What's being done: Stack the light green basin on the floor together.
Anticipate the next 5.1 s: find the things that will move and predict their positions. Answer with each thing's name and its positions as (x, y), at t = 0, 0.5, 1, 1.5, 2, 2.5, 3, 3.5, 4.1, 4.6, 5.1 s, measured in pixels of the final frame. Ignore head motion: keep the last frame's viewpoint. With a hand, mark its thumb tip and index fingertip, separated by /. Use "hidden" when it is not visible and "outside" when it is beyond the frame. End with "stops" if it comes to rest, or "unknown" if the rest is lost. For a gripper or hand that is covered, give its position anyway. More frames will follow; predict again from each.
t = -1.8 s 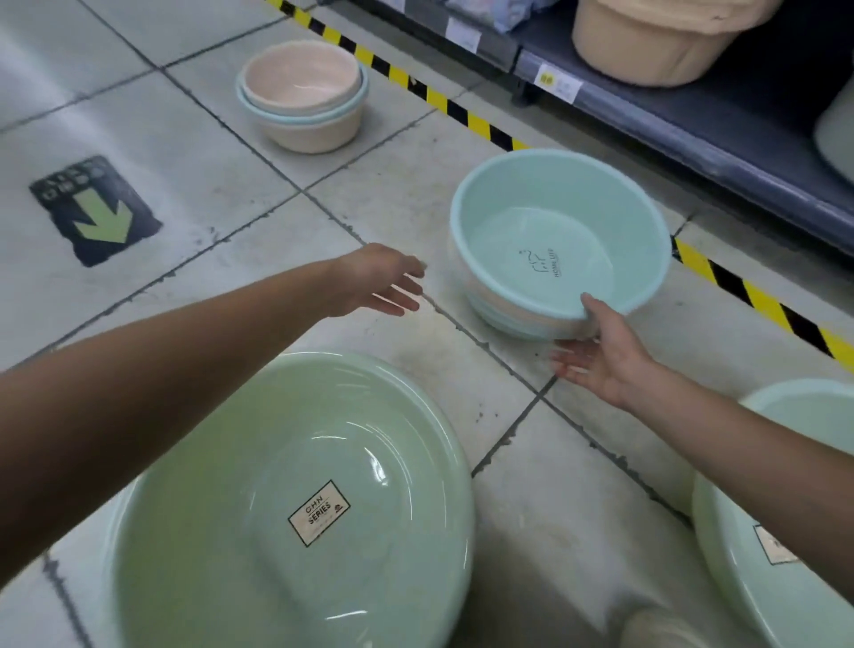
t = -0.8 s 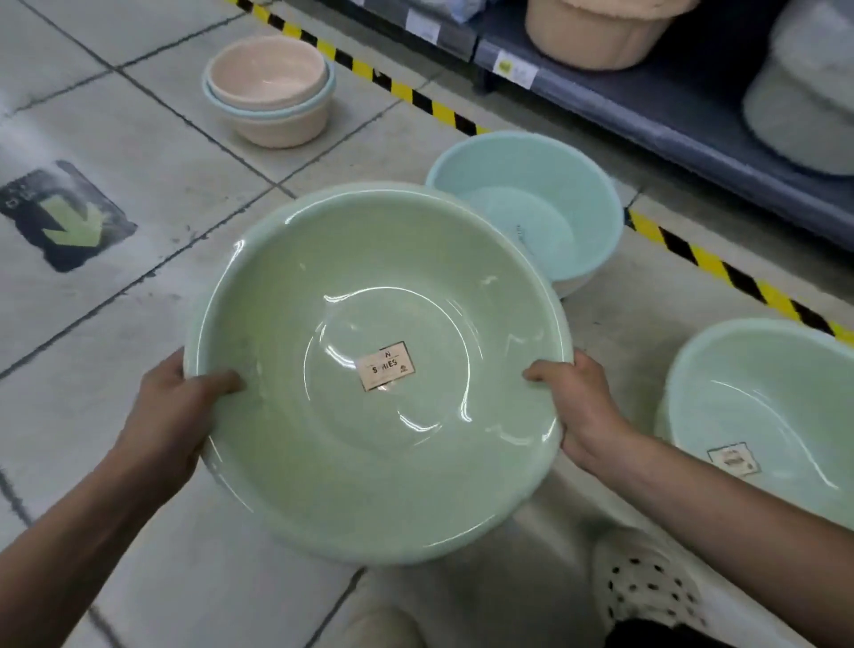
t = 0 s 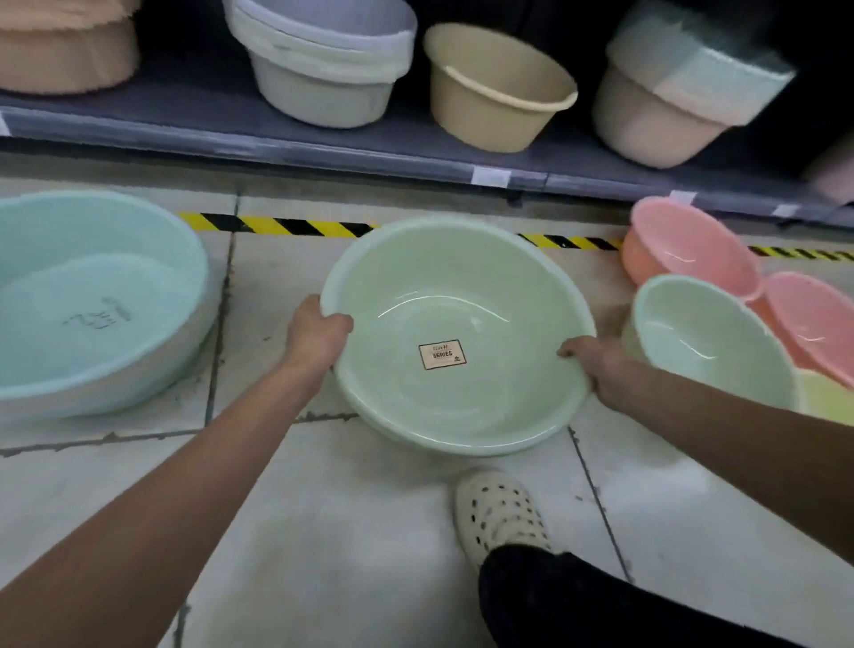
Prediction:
large light green basin: (458, 334) (442, 379) (561, 321) (772, 309) (750, 358) (716, 372) (759, 353) (769, 212) (700, 250) (702, 246) outside
left hand: (348, 323)/(345, 309) (360, 354)/(347, 345) (477, 280)/(468, 273) (684, 262)/(675, 252) (678, 310)/(660, 304) (642, 329)/(632, 320) (675, 295)/(672, 292) (695, 187)/(684, 183) (643, 225)/(638, 220) (642, 228)/(638, 222) (800, 240)/(790, 235)
right hand: (561, 354)/(563, 345) (533, 399)/(535, 395) (652, 360)/(648, 347) outside/(853, 355) (826, 402)/(815, 400) (789, 417)/(794, 427) (844, 401)/(846, 397) (808, 263)/(810, 262) (736, 296)/(735, 296) (748, 300)/(750, 291) outside

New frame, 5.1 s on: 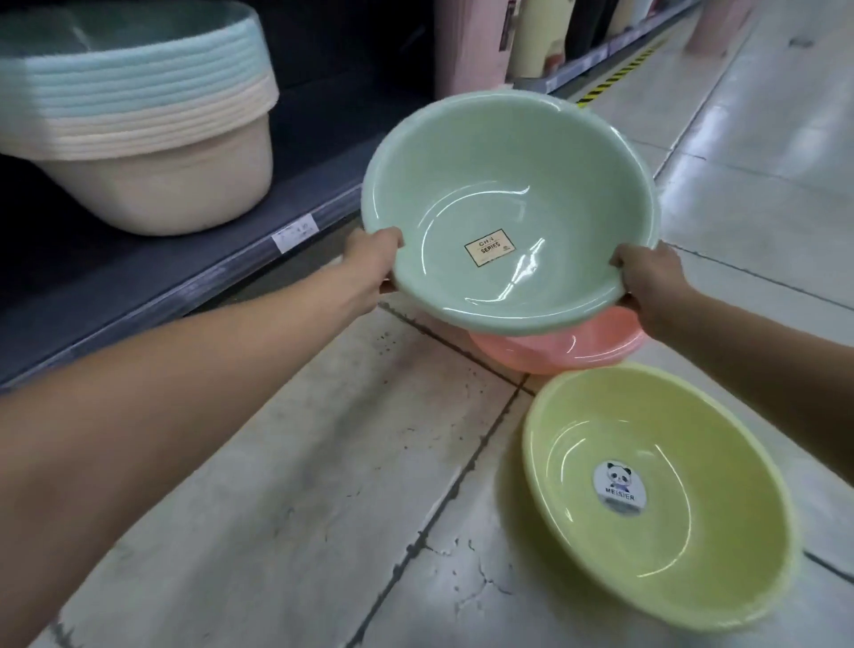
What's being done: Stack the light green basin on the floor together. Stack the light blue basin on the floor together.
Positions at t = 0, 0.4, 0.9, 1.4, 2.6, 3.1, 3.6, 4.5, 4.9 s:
large light green basin: (511, 211) (563, 260) (471, 290) (437, 291) outside outside outside outside outside
large pink basin: (560, 342) (560, 342) (484, 361) (437, 367) hidden hidden hidden hidden hidden
left hand: (401, 244)/(392, 236) (476, 268)/(464, 263) (392, 302)/(388, 292) (352, 314)/(347, 297) outside outside outside unknown
right hand: (613, 259)/(619, 248) (662, 300)/(665, 299) (561, 317)/(564, 316) (522, 316)/(524, 312) unknown

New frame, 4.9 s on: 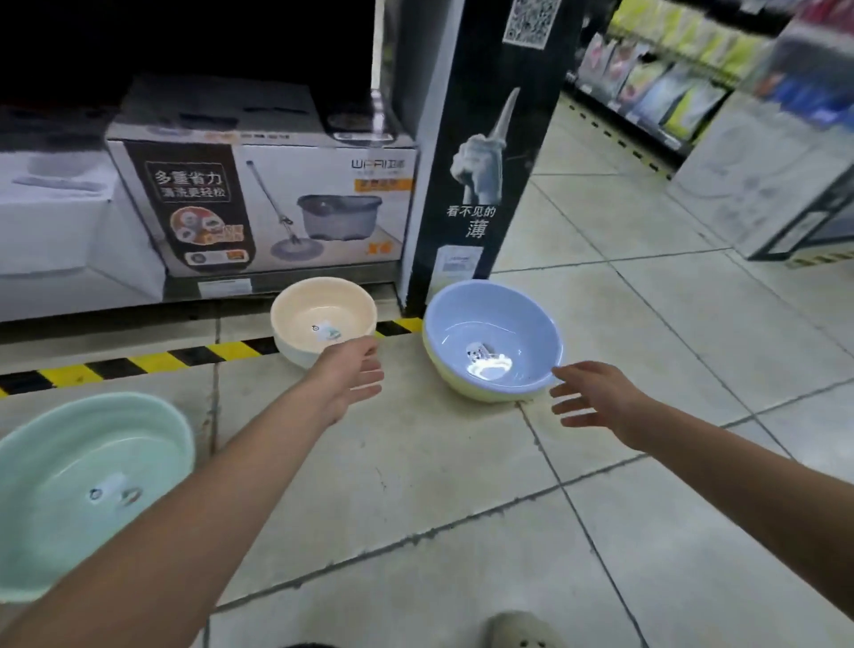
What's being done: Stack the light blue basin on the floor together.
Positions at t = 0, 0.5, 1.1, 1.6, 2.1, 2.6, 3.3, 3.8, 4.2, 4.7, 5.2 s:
light blue panda basin: (491, 341) (495, 338) (450, 332) outside hidden hidden hidden outside (58, 565) (326, 469) (307, 507)
left hand: (378, 343)/(380, 349) (460, 347)/(436, 342) (392, 362)/(374, 345) outside unknown
right hand: (553, 372)/(555, 380) (548, 361)/(550, 376) (507, 369)/(507, 354) outside unknown

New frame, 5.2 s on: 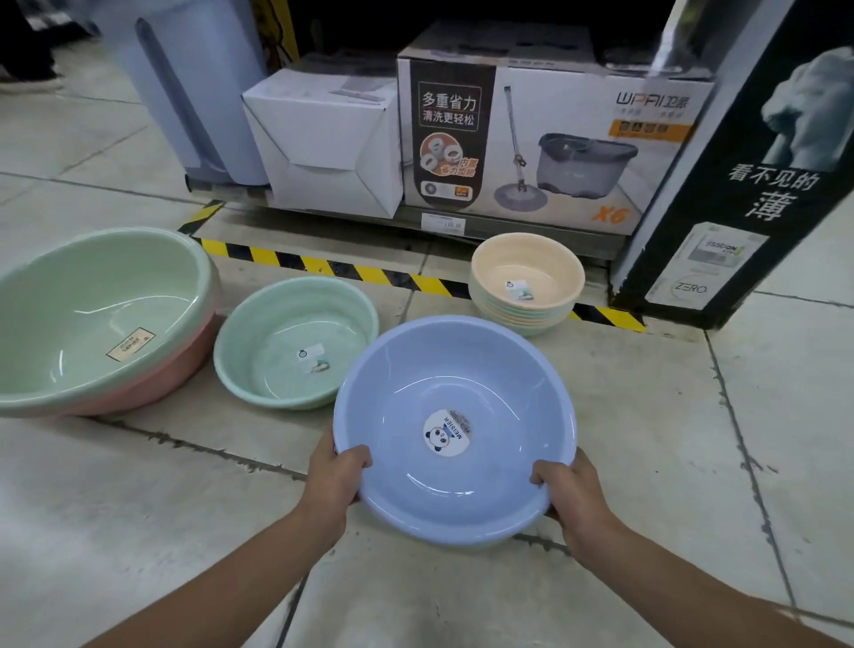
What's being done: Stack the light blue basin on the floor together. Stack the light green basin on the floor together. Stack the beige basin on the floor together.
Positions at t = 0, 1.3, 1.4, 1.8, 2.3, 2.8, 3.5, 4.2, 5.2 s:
teal basin stack with elephant print: hidden hidden hidden hidden hidden hidden outside (699, 509) (692, 494)
left hand: (368, 463)/(371, 425) outside outside unknown
right hand: (537, 480)/(533, 462) outside outside unknown

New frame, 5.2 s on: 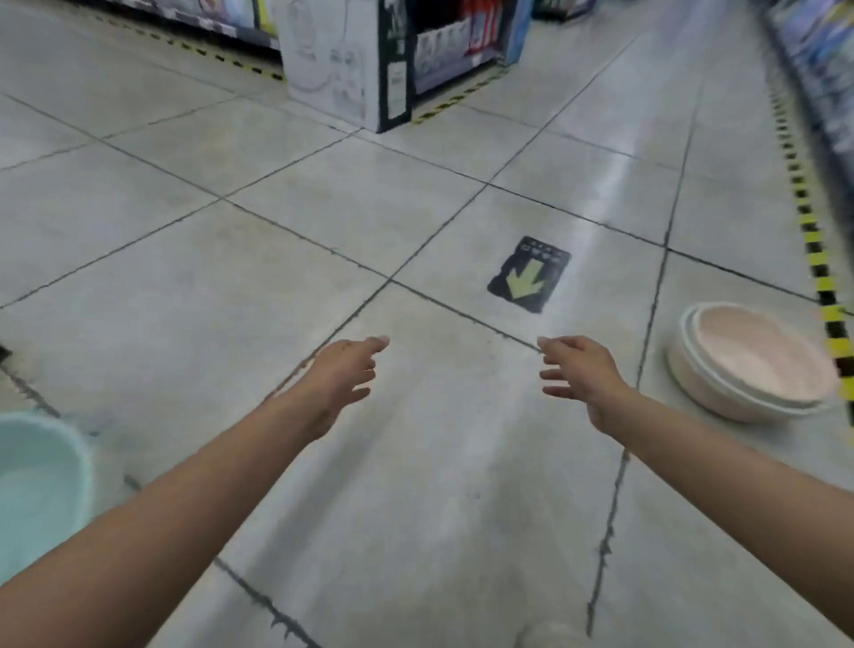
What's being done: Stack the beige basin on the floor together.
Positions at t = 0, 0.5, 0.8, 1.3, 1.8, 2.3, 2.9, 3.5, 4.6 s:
peach and blue small basin stack: (754, 361) (754, 361) (746, 363) (516, 291) outside hidden hidden hidden hidden
left hand: (392, 342)/(385, 353) (705, 323)/(677, 343) (731, 351)/(695, 357) (484, 321)/(471, 313) outside unknown
right hand: (539, 337)/(546, 345) (819, 368)/outside (789, 394)/(790, 397) (558, 318)/(561, 311) outside unknown

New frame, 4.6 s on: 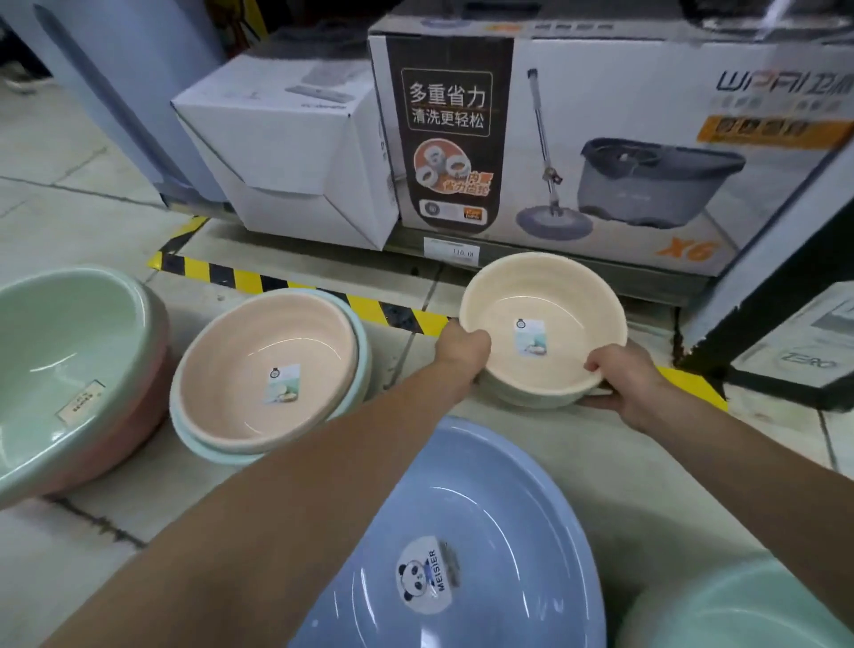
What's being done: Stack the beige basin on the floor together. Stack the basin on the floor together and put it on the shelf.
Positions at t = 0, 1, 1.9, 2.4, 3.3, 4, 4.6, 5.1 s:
light blue panda basin: (460, 548) (460, 548) (460, 548) (460, 548) (460, 548) outside (390, 616) outside
peach and blue small basin stack: (270, 373) (270, 373) (254, 402) (346, 480) outside outside outside outside
small beige basin stack: (542, 327) (246, 348) (249, 315) (388, 317) outside (395, 612) (371, 588) hidden
small mint green basin: (274, 434) (274, 434) (269, 426) (356, 510) outside outside outside outside
left hand: (480, 345)/(477, 327) (187, 381)/(192, 370) (190, 340)/(209, 346) (285, 328)/(311, 323) (297, 598)/(294, 590) (302, 567)/(292, 486) (249, 522)/(273, 500) outside
right hand: (591, 367)/(587, 339) (307, 355)/(330, 339) (319, 331)/(344, 308) (495, 396)/(549, 345) outside outside/(591, 604) outside/(614, 555) unknown

